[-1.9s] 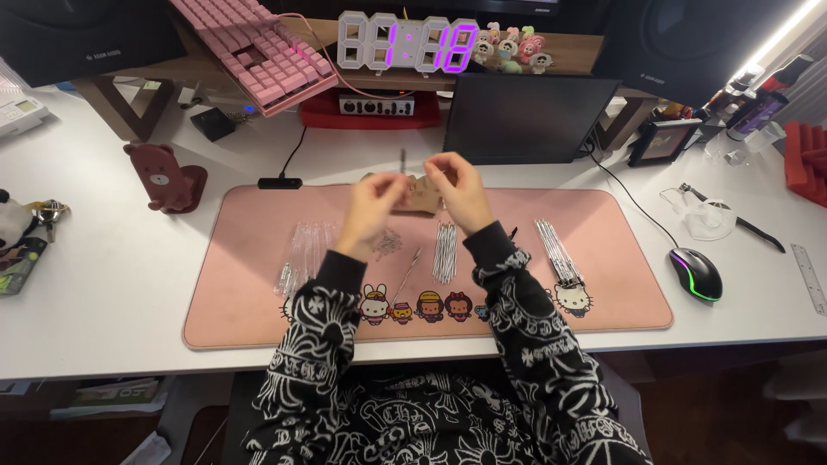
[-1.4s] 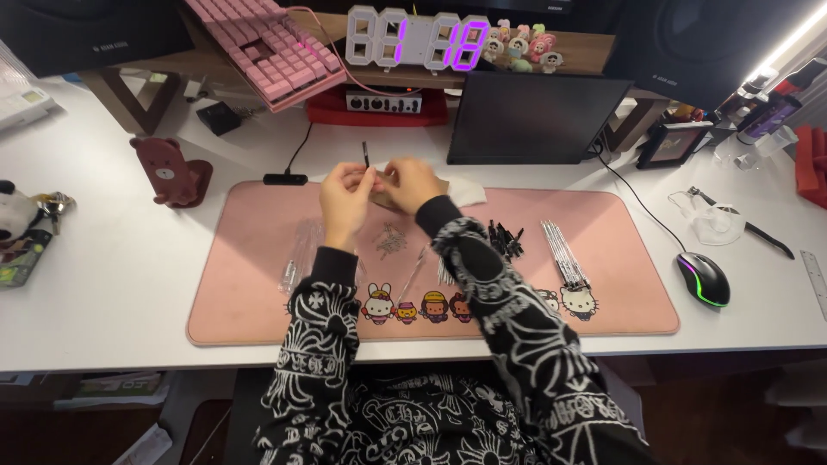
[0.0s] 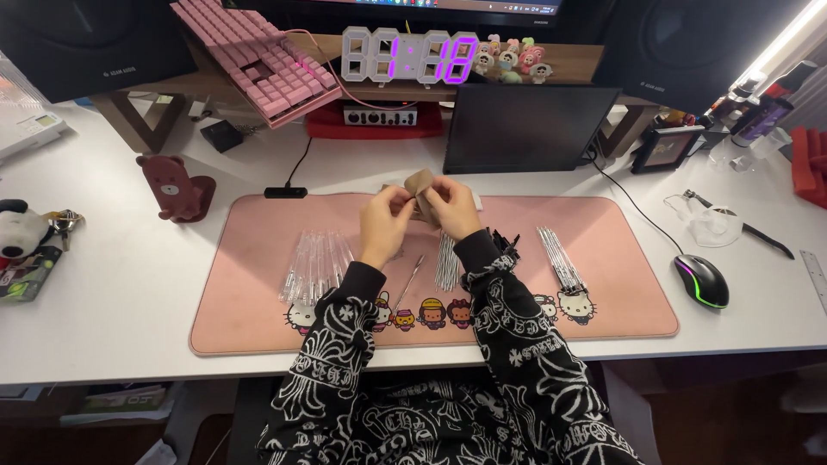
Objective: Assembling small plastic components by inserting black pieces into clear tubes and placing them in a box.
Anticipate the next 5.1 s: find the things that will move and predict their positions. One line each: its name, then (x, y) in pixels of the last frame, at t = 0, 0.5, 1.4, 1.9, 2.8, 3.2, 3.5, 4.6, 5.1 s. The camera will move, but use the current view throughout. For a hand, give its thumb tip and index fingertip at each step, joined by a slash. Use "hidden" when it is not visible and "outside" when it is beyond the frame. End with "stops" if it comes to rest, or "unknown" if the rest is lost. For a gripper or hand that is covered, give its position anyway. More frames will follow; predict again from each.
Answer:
black plastic pen piece: (416, 198) (414, 192) (416, 191) (415, 192) (416, 191) (406, 184) (410, 187) (420, 198) (420, 196)
left hand: (415, 204)/(413, 199) (412, 192)/(410, 185) (414, 192)/(412, 184) (414, 192)/(414, 185) (417, 191)/(413, 182) (402, 181)/(404, 178) (421, 195)/(419, 194) (421, 198)/(421, 208) (420, 197)/(422, 205)

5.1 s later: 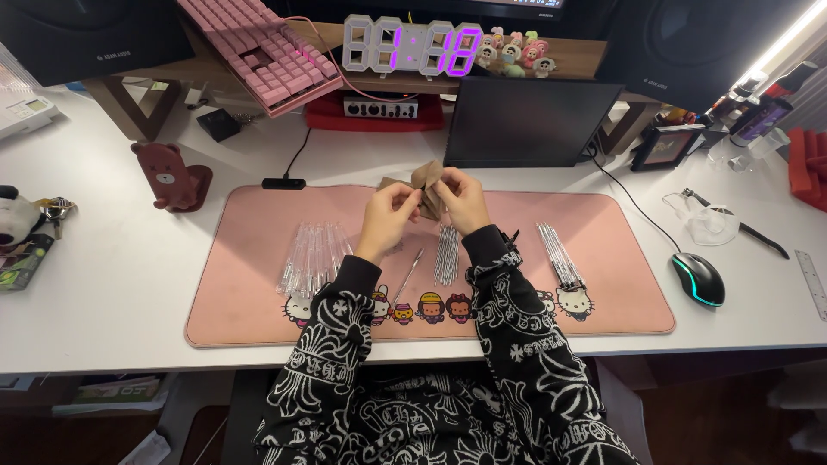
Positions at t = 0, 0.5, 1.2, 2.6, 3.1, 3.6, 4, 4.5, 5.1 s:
left hand: (421, 191)/(423, 199) (418, 188)/(422, 202) (420, 192)/(420, 196) (420, 187)/(418, 187) (418, 187)/(420, 186) (416, 185)/(420, 189) (420, 191)/(419, 183) (420, 186)/(418, 179) (421, 190)/(422, 186)

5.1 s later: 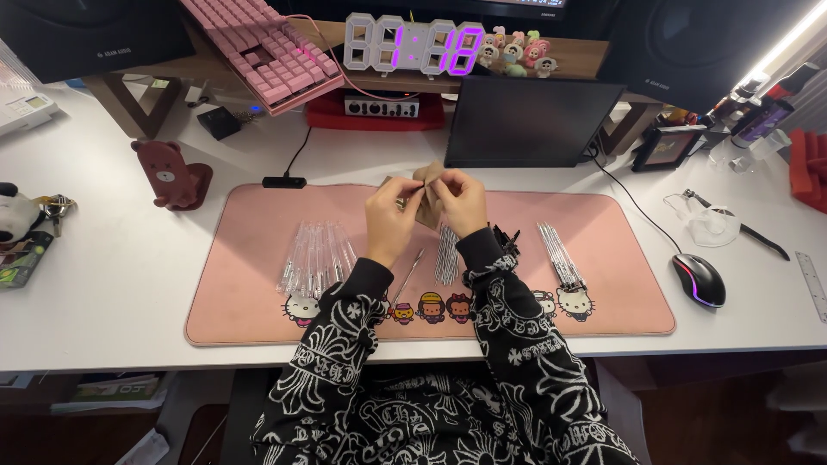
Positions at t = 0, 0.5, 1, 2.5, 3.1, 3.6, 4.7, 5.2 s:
black plastic pen piece: (425, 186) (404, 175) hidden hidden (426, 186) hidden (418, 186) (419, 182)
left hand: (422, 190)/(423, 186) (409, 180)/(408, 177) (421, 192)/(416, 182) (428, 192)/(422, 194) (421, 189)/(420, 191) (421, 191)/(418, 192) (417, 185)/(416, 185) (414, 182)/(414, 182)

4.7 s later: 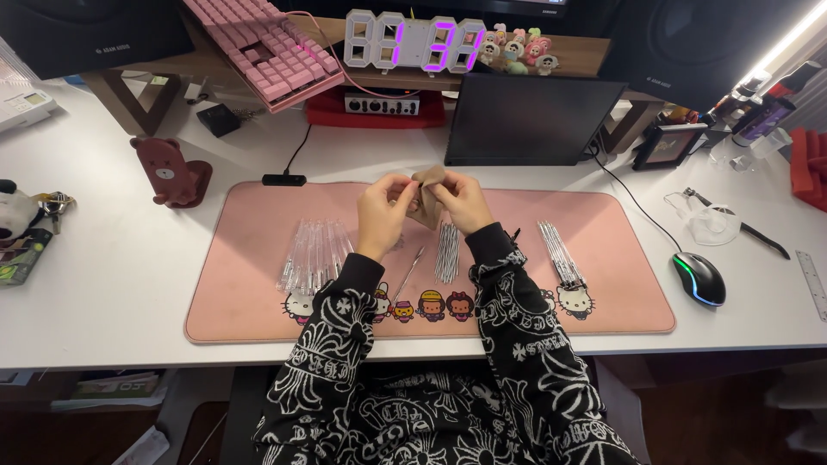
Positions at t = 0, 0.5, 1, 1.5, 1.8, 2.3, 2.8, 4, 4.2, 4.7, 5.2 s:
brown paper napkin: (426, 196) (425, 197) (426, 197) (426, 195) (423, 197) (425, 198) (423, 199) (408, 196) stops
black plastic pen piece: (419, 185) (419, 180) (420, 181) (420, 181) (419, 181) (419, 181) hidden (381, 166) (382, 170) (420, 189) (448, 183)
left hand: (417, 183)/(416, 183) (414, 181)/(414, 181) (416, 184)/(416, 182) (412, 176)/(414, 178) (414, 180)/(415, 183) (417, 182)/(414, 182) (415, 181)/(415, 182) (376, 164)/(373, 162) (384, 169)/(381, 166) (423, 198)/(423, 190) (403, 230)/(398, 229)
right hand: (423, 180)/(419, 176) (429, 177)/(428, 177) (429, 175)/(426, 178) (435, 173)/(427, 169) (426, 172)/(420, 167) (427, 175)/(425, 175) (427, 175)/(426, 177) (406, 166)/(412, 147) (403, 165)/(400, 160) (422, 183)/(420, 178) (459, 170)/(455, 163)

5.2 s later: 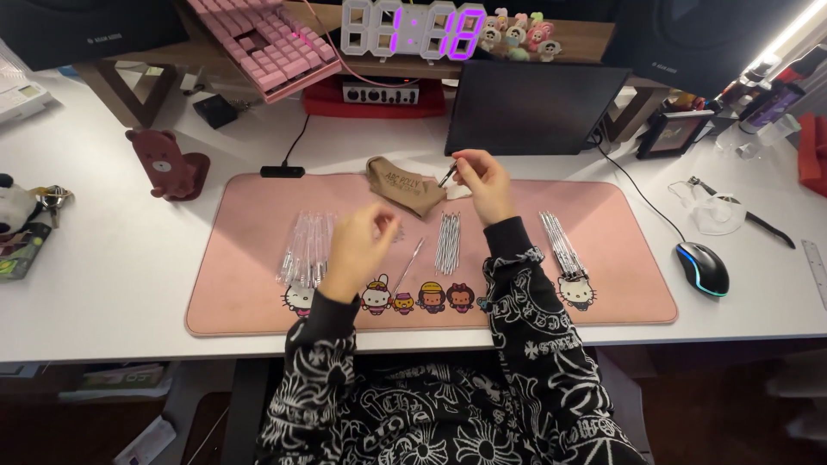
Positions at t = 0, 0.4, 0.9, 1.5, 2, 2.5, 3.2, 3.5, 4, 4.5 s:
black plastic pen piece: (448, 174) (448, 177) (450, 175) (466, 165) (460, 170) (457, 174) (447, 180) (438, 189) stops
clear plastic pen tube: (408, 264) (408, 264) (424, 245) (432, 214) (427, 223) (437, 219) (429, 221) stops
left hand: (402, 222)/(398, 222) (426, 252)/(411, 249) (420, 251)/(408, 249) (433, 199)/(430, 194) (438, 213)/(437, 204) (437, 215)/(436, 206) (436, 211)/(435, 203) stops
right hand: (459, 160)/(455, 153) (460, 161)/(456, 155) (461, 160)/(458, 154) (480, 152)/(479, 144) (474, 155)/(471, 146) (469, 158)/(466, 151) (456, 164)/(454, 159) (442, 173)/(441, 165) (444, 173)/(440, 167) (443, 171)/(441, 160)

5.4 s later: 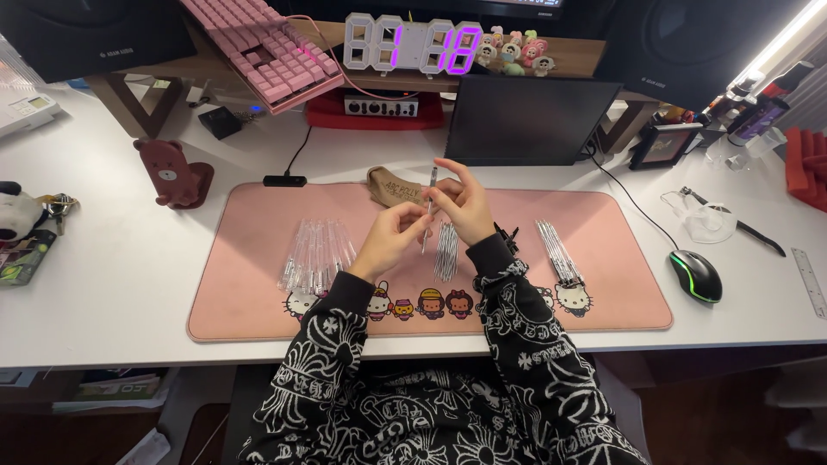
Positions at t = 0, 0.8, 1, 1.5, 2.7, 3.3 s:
black plastic pen piece: (434, 174) (447, 177) (428, 185) (431, 208) (437, 212) (406, 234)
clear plastic pen tube: (429, 211) (415, 186) (399, 184) (405, 197) (408, 198) (404, 208)
left hand: (432, 217)/(434, 214) (403, 195)/(404, 183) (375, 182)/(383, 175) (378, 184)/(392, 182) (382, 185)/(395, 182) (399, 199)/(418, 204)
right hand: (430, 192)/(434, 159) (457, 172)/(462, 166) (438, 186)/(442, 184) (446, 224)/(411, 189) (462, 207)/(421, 200) (430, 215)/(416, 189)

